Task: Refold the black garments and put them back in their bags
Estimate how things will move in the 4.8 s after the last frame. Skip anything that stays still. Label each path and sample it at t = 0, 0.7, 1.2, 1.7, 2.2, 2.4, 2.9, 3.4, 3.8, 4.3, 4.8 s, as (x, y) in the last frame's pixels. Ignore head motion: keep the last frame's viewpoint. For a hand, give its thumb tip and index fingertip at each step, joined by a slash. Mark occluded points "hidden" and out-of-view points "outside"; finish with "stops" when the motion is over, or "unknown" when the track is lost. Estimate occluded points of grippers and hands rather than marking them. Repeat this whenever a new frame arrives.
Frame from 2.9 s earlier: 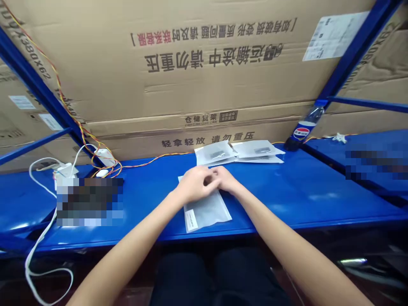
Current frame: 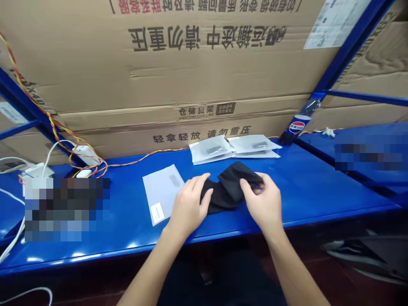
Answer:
black garment: (228, 189) (224, 193) (226, 192) (234, 206) (224, 204) (221, 205) (222, 199) (221, 201) (223, 201) (216, 193) (229, 191)
left hand: (209, 192)/(213, 179) (187, 202)/(193, 194) (184, 190)/(186, 189) (189, 202)/(196, 203) (203, 168)/(201, 174) (201, 165)/(197, 171) (204, 164)/(198, 164) (208, 231)/(204, 215) (184, 210)/(185, 214) (179, 187)/(182, 187) (189, 192)/(190, 195)
right hand: (241, 180)/(246, 177) (268, 182)/(271, 177) (261, 172)/(260, 174) (282, 204)/(276, 198) (249, 163)/(247, 165) (236, 160)/(237, 162) (243, 158)/(244, 158) (273, 224)/(260, 200) (280, 200)/(271, 193) (247, 185)/(252, 183) (258, 163)/(259, 160)

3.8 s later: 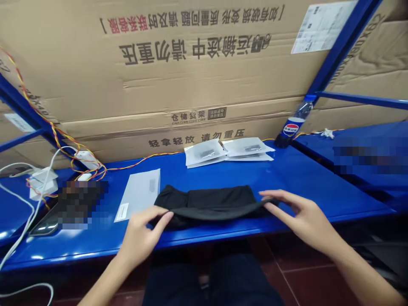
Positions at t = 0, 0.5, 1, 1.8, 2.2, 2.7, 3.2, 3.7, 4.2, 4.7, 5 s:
frosted plastic zip bag: (139, 195) (139, 195) (139, 195) (139, 195) (139, 195) (137, 193) (156, 202) (188, 196) (181, 201) (183, 197) (185, 203)
black garment: (209, 205) (205, 197) (216, 195) (206, 197) (205, 193) (204, 201) (221, 234) (188, 224) (189, 216) (189, 209) (196, 208)
left hand: (171, 213)/(172, 217) (170, 191)/(173, 190) (177, 196)/(179, 198) (189, 209)/(193, 210) (188, 211)/(193, 213) (157, 192)/(149, 191) (156, 216)/(169, 209) (181, 222)/(197, 198) (175, 220)/(202, 198) (180, 218)/(183, 203) (170, 227)/(177, 223)
right hand: (264, 204)/(258, 197) (236, 189)/(243, 187) (245, 167)/(248, 165) (228, 192)/(235, 196) (195, 199)/(192, 195) (191, 227)/(195, 195) (231, 236)/(214, 219) (197, 227)/(176, 222) (183, 201)/(173, 196) (191, 203)/(175, 195) (196, 228)/(184, 219)

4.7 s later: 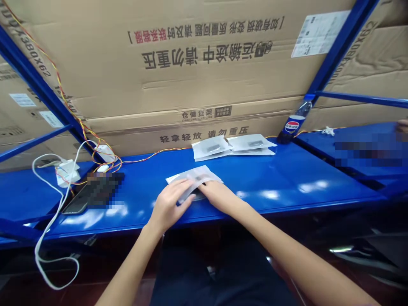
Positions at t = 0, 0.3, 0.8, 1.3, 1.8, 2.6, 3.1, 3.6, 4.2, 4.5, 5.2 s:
frosted plastic zip bag: (194, 181) (197, 184) (194, 182) (186, 182) (176, 155) stops
black garment: (199, 194) (206, 189) hidden hidden hidden hidden hidden hidden hidden hidden hidden
frosted plastic zip bag: (210, 147) (210, 147) (210, 147) (210, 147) (210, 147) (207, 138) (182, 189) (178, 177) (182, 188) (181, 188) (172, 185)
left hand: (192, 198)/(195, 185) (184, 205)/(190, 201) (181, 202)/(188, 197) (169, 195)/(171, 190) (176, 195)/(178, 194) (165, 177)/(166, 176) (189, 160)/(185, 170) (180, 154)/(177, 163) (190, 159)/(185, 169) (187, 158)/(185, 167) (177, 157)/(174, 163)
right hand: (200, 188)/(186, 182) (206, 206)/(196, 198) (199, 197)/(192, 199) (200, 185)/(186, 179) (180, 154)/(183, 151) (222, 133)/(219, 135) (183, 163)/(190, 170) (188, 176)/(195, 180) (186, 175)/(191, 176) unknown

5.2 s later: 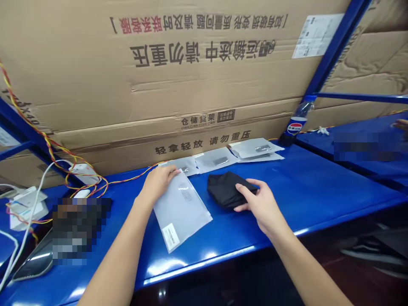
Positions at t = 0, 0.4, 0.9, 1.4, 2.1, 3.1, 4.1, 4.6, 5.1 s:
frosted plastic zip bag: (181, 210) (180, 220) (163, 211) stops
black garment: (229, 190) (225, 191) (242, 196) (233, 193) (253, 200) (246, 211) (242, 211) stops
left hand: (180, 171)/(177, 179) (196, 176)/(195, 181) (224, 202)/(229, 196) (210, 194)/(203, 193) (234, 230)/(230, 225) (222, 174)/(210, 179) (216, 175)/(209, 179) stops
right hand: (234, 184)/(244, 182) (226, 203)/(222, 193) (259, 186)/(261, 178) (277, 173)/(276, 174) (310, 192)/(302, 201) (257, 158)/(256, 166) (250, 166)/(261, 169) (250, 164)/(253, 167) (250, 164)/(252, 166)

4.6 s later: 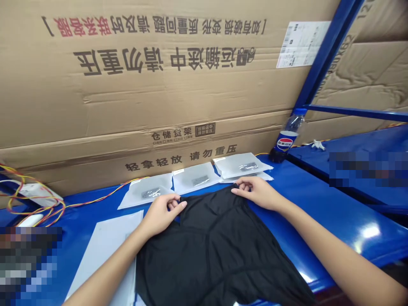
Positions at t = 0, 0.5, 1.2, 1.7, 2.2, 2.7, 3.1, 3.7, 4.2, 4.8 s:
frosted plastic zip bag: (106, 252) (106, 252) (106, 252) (106, 252) (106, 252) (106, 252) (106, 252) (106, 252) (106, 252) (107, 262)
black garment: (215, 252) (216, 250) (214, 249) (224, 252) (225, 276) (215, 242) (225, 240) (202, 255) (173, 259) (186, 292)
left hand: (187, 202)/(181, 207) (187, 203)/(181, 208) (186, 201)/(181, 203) (184, 263)/(199, 259) outside (176, 251)/(189, 243) outside outside outside (126, 273)/(138, 254)
right hand: (230, 190)/(235, 191) (231, 189)/(235, 190) (235, 185)/(236, 186) (274, 246)/(259, 236) (314, 286)/(292, 279) (255, 223)/(256, 215) (263, 199)/(264, 193) (236, 231)/(247, 230) (165, 295)/(161, 292) outside/(172, 300)

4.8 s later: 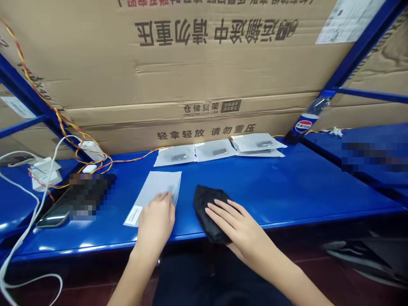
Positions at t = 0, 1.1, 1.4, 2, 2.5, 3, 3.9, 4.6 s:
frosted plastic zip bag: (155, 194) (183, 201) (197, 195) (210, 207) (208, 212) (172, 149) (177, 147) (177, 147)
black garment: (212, 212) hidden hidden (230, 207) hidden hidden hidden hidden
frosted plastic zip bag: (214, 150) (214, 150) (214, 150) (214, 150) (214, 150) (214, 150) (213, 149) (221, 154)
left hand: (168, 202)/(172, 194) (190, 222)/(215, 191) (192, 219)/(216, 196) (196, 241)/(209, 242) (183, 242)/(195, 247) (174, 209)/(171, 198) (200, 166)/(201, 170) (189, 150)/(189, 151)
right hand: (222, 233)/(205, 212) (195, 215)/(184, 210) (200, 208)/(185, 199) (213, 241)/(204, 242) (238, 205)/(222, 189) (181, 156)/(169, 146) (220, 150)/(227, 156) (233, 123)/(230, 131)

